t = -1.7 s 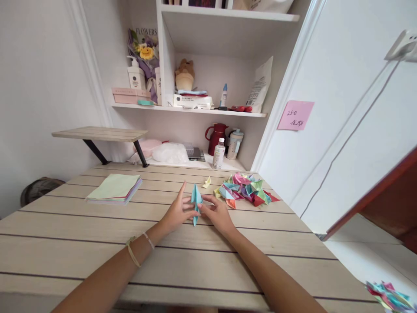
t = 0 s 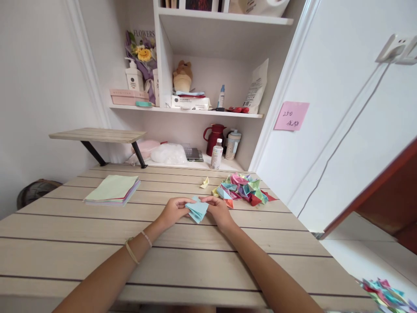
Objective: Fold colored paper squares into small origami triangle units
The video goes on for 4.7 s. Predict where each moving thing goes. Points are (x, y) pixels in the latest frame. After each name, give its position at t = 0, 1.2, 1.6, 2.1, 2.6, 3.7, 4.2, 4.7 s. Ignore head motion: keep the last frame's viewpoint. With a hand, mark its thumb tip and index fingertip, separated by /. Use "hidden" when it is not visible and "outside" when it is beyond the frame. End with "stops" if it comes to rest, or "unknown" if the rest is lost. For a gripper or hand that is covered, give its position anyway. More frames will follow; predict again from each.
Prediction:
light blue origami paper: (197, 210) (195, 204) (193, 206) (189, 208) (196, 209) (195, 205) (194, 202) (195, 201)
left hand: (192, 210)/(196, 202) (192, 209)/(192, 199) (194, 211)/(193, 203) (193, 213)/(194, 212) (195, 213)/(196, 210) (190, 203)/(190, 200) (191, 206)/(189, 201) (192, 205)/(192, 204)
right hand: (202, 206)/(202, 202) (200, 209)/(199, 201) (200, 209)/(196, 204) (199, 210)/(195, 211) (200, 210)/(196, 205) (201, 207)/(197, 199) (201, 207)/(197, 201) (201, 207)/(199, 204)

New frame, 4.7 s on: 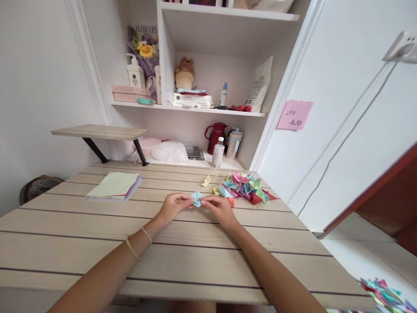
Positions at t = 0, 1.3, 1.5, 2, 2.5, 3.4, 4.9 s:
left hand: (194, 203)/(193, 201) (195, 206)/(195, 196) (195, 206)/(195, 197) (194, 208)/(197, 203) (195, 208)/(196, 200) (197, 211)/(196, 200) (196, 205)/(195, 205)

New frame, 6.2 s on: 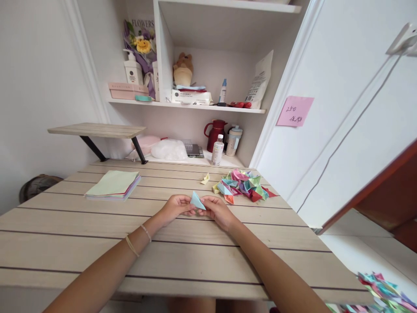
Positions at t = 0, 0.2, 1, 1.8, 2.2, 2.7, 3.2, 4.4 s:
light blue origami paper: (197, 202) (198, 202) (194, 207) (195, 211) (194, 209) (194, 207) (199, 199) (191, 192)
left hand: (195, 208)/(195, 206) (195, 205)/(195, 204) (196, 213)/(194, 205) (196, 207)/(197, 210) (196, 205)/(197, 209) (194, 200)/(194, 202) (194, 202)/(193, 193) (189, 195)/(190, 192)
right hand: (202, 202)/(198, 203) (202, 204)/(200, 198) (200, 206)/(196, 200) (199, 209)/(197, 208) (200, 207)/(198, 208) (198, 207)/(196, 209) (203, 201)/(202, 203) (202, 202)/(200, 194)

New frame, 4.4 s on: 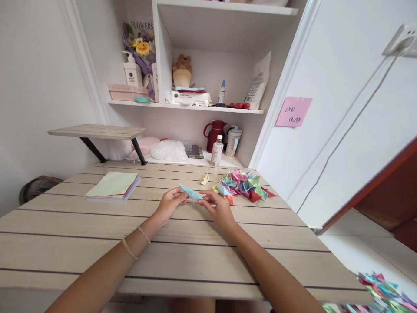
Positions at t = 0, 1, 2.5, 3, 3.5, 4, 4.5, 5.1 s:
light blue origami paper: (191, 193) (220, 179) stops
pale green paper square: (113, 183) (109, 183) (199, 199) (194, 197) (196, 189) (192, 190) (189, 194) (189, 197)
left hand: (189, 196)/(190, 193) (129, 189)/(125, 191) (181, 192)/(183, 195) (181, 195)/(182, 192) (180, 196)/(184, 191) (186, 196)/(186, 191) (188, 199)/(187, 196) (191, 203)/(190, 195)
right hand: (201, 203)/(199, 195) (230, 185)/(230, 177) (206, 200)/(204, 195) (209, 199)/(204, 196) (209, 196)/(206, 195) (204, 198)/(204, 194) (202, 209)/(201, 197) (200, 215)/(197, 205)

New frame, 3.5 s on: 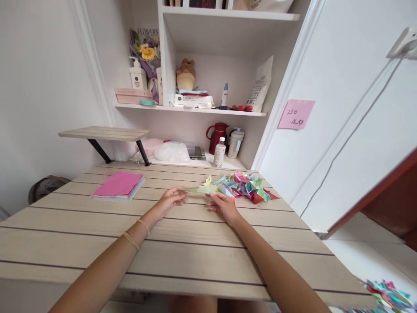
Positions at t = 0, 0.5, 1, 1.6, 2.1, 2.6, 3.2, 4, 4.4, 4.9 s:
pale green paper square: (199, 190) (195, 190) (192, 194) (192, 197) (193, 195) (202, 191) (199, 192) (200, 199) (201, 202) (202, 204)
left hand: (184, 197)/(187, 191) (189, 196)/(189, 192) (191, 199)/(190, 196) (194, 203)/(192, 196) (196, 206)/(195, 201) (194, 204)/(197, 197) (195, 208)/(195, 197) (195, 203)/(192, 193) (195, 206)/(193, 206) (195, 207)/(196, 205)
right hand: (211, 196)/(208, 196) (207, 199)/(207, 195) (205, 210)/(203, 197) (203, 215)/(200, 206) (206, 202)/(206, 194) (203, 208)/(206, 190) (208, 199)/(207, 201) (205, 202)/(205, 204) (208, 200)/(209, 206) (205, 206)/(203, 199)

